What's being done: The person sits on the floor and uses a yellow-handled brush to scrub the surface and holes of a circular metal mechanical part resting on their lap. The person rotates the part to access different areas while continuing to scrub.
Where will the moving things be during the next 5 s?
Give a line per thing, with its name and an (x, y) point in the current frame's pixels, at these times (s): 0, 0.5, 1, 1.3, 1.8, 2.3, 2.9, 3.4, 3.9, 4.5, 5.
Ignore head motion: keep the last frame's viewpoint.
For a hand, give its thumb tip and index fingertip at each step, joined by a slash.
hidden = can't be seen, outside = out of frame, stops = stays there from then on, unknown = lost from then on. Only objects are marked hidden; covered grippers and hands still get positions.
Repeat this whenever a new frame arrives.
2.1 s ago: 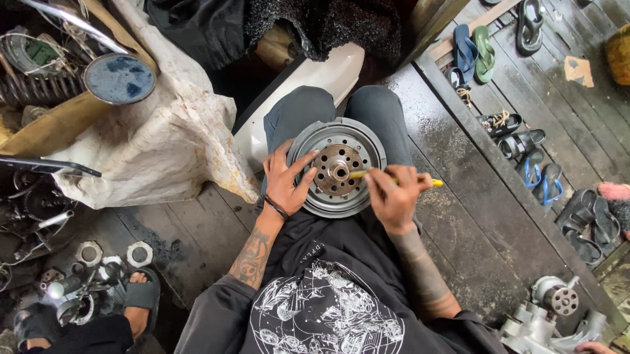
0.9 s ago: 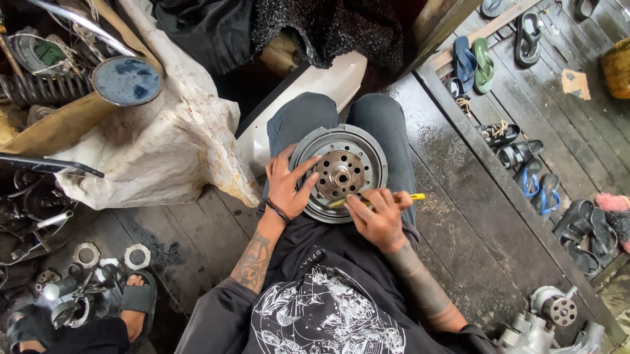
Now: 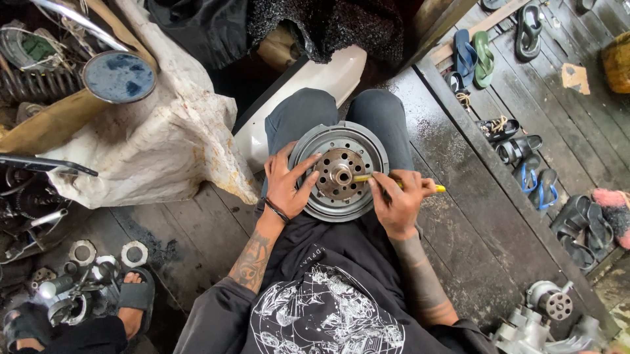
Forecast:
yellow-handled brush: (399, 183) (395, 186) (384, 192) (388, 189) (389, 193) (402, 178) (385, 191) (401, 182) (403, 179) (383, 192) (387, 192)
brown perforated metal hub disc: (341, 174) (340, 175) (341, 174) (341, 174) (345, 172) (349, 164) (343, 169) stops
right hand: (370, 178)/(373, 173) (368, 182)/(370, 179) (353, 193)/(357, 193) (359, 184)/(364, 189) (361, 183)/(365, 187) (374, 169)/(379, 169) (353, 190)/(357, 189) (368, 178)/(376, 180) (367, 174)/(371, 173) (349, 194)/(351, 191) (352, 192)/(353, 195)

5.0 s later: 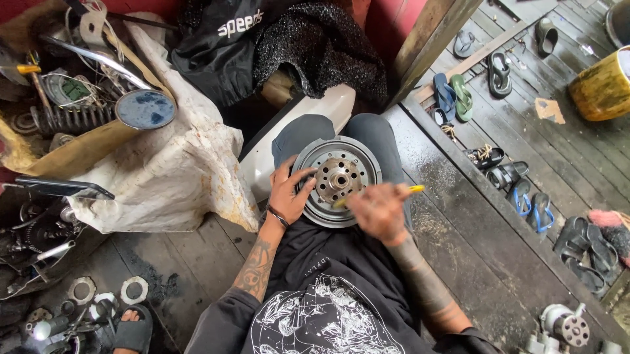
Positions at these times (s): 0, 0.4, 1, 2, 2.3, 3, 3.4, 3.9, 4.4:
yellow-handled brush: (379, 196) (391, 182) (393, 188) (396, 186) (400, 187) (379, 202) (395, 188) (392, 189) (383, 195)
right hand: (348, 198)/(349, 201) (362, 179)/(368, 182) (366, 183)/(371, 182) (367, 181)/(372, 181) (374, 179)/(378, 179) (349, 203)/(351, 202) (371, 181)/(374, 180) (367, 183)/(370, 184) (362, 196)/(362, 197)

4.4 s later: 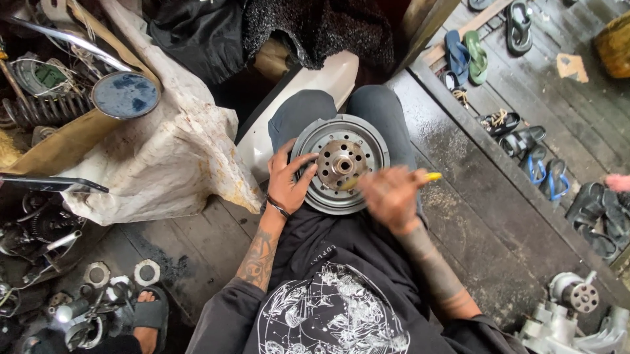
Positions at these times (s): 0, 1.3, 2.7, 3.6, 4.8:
yellow-handled brush: (391, 181) (384, 182) (383, 141) (371, 132) (339, 139)
left hand: (313, 165)/(316, 155) (314, 165)/(316, 154) (314, 164)/(315, 154) (314, 164)/(315, 154) (302, 163)/(300, 143)
right hand: (368, 183)/(368, 184) (355, 181)/(355, 186) (347, 145)/(352, 150) (337, 145)/(343, 146) (312, 200)/(303, 181)

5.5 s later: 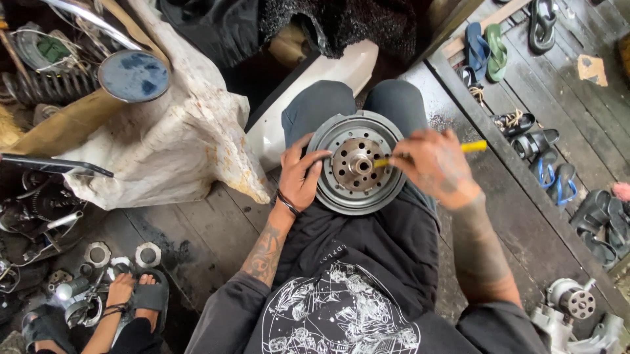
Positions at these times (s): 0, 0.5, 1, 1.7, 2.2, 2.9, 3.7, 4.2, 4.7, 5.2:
yellow-handled brush: (429, 154) (384, 203) (401, 139) (396, 195) (432, 175) (427, 180) (420, 175) (425, 176) (429, 168) (427, 171)
left hand: (317, 160)/(331, 153) (317, 160)/(332, 155) (315, 158)/(331, 152) (316, 158)/(322, 142) (331, 167)/(324, 145) (337, 170)/(327, 145) stops
right hand: (391, 165)/(396, 162) (349, 192)/(358, 193) (365, 139)/(370, 140) (360, 192)/(365, 190) (404, 164)/(403, 167) (400, 177)/(403, 177) (387, 169)/(388, 168) (395, 165)/(397, 164) (397, 151)/(400, 155) (394, 154)/(398, 157)

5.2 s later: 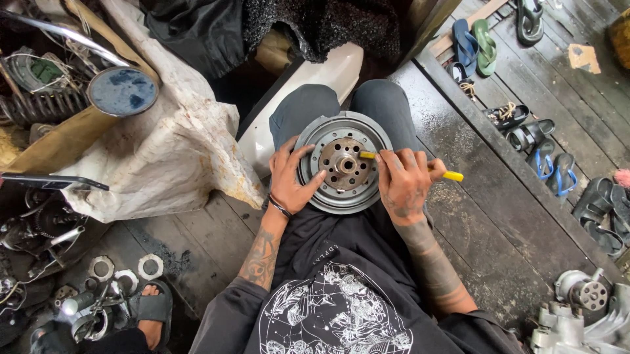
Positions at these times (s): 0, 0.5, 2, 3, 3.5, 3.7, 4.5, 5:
yellow-handled brush: (411, 165) (411, 165) (385, 143) (378, 127) (390, 192) (368, 195) (393, 186) (421, 173)
left hand: (325, 171)/(313, 147) (325, 172)/(313, 147) (324, 172)/(313, 146) (324, 171)/(313, 146) (307, 162)/(311, 146) (305, 163)/(313, 146) (313, 164)/(311, 147) (320, 168)/(312, 147)
right hand: (377, 151)/(382, 154) (379, 149)/(383, 151) (349, 137)/(350, 138) (343, 137)/(348, 137) (356, 191)/(357, 188) (340, 187)/(338, 182) (359, 190)/(358, 184) (387, 176)/(385, 173)

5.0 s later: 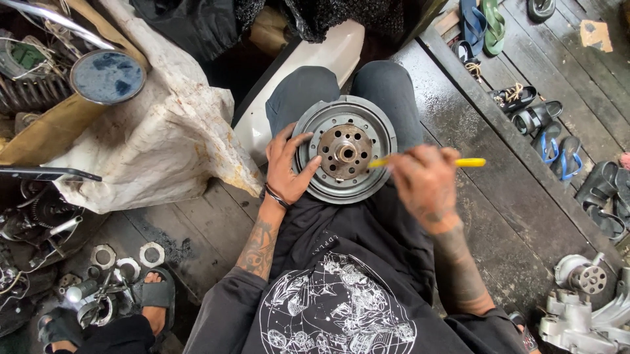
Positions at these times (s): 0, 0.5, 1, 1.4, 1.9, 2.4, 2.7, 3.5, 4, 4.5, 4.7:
yellow-handled brush: (425, 162) (433, 153) (407, 163) (414, 159) (417, 161) (421, 164) (394, 183) (430, 169) (413, 211) (402, 209) (404, 224)
brown perforated metal hub disc: (345, 151) (346, 151) (346, 151) (349, 149) (343, 152) (317, 154) (339, 165) (346, 201) (353, 215) (358, 216) (345, 226)
left hand: (319, 157)/(310, 134) (319, 156)/(310, 134) (327, 159)/(312, 134) (369, 170)/(354, 134) (351, 159)/(341, 138) (304, 143)/(321, 131) (339, 160)/(343, 168) (329, 183)/(341, 176) (343, 191)/(356, 186) (342, 185)/(354, 181) (328, 204)/(340, 201)
right hand: (389, 165)/(387, 162) (400, 150)/(399, 145) (375, 162)/(373, 158) (387, 151)/(389, 147) (393, 150)/(393, 148) (407, 158)/(408, 155) (371, 189)/(377, 184) (392, 169)/(399, 171) (381, 211)/(387, 211) (368, 214)/(373, 216) (368, 225)/(374, 226)

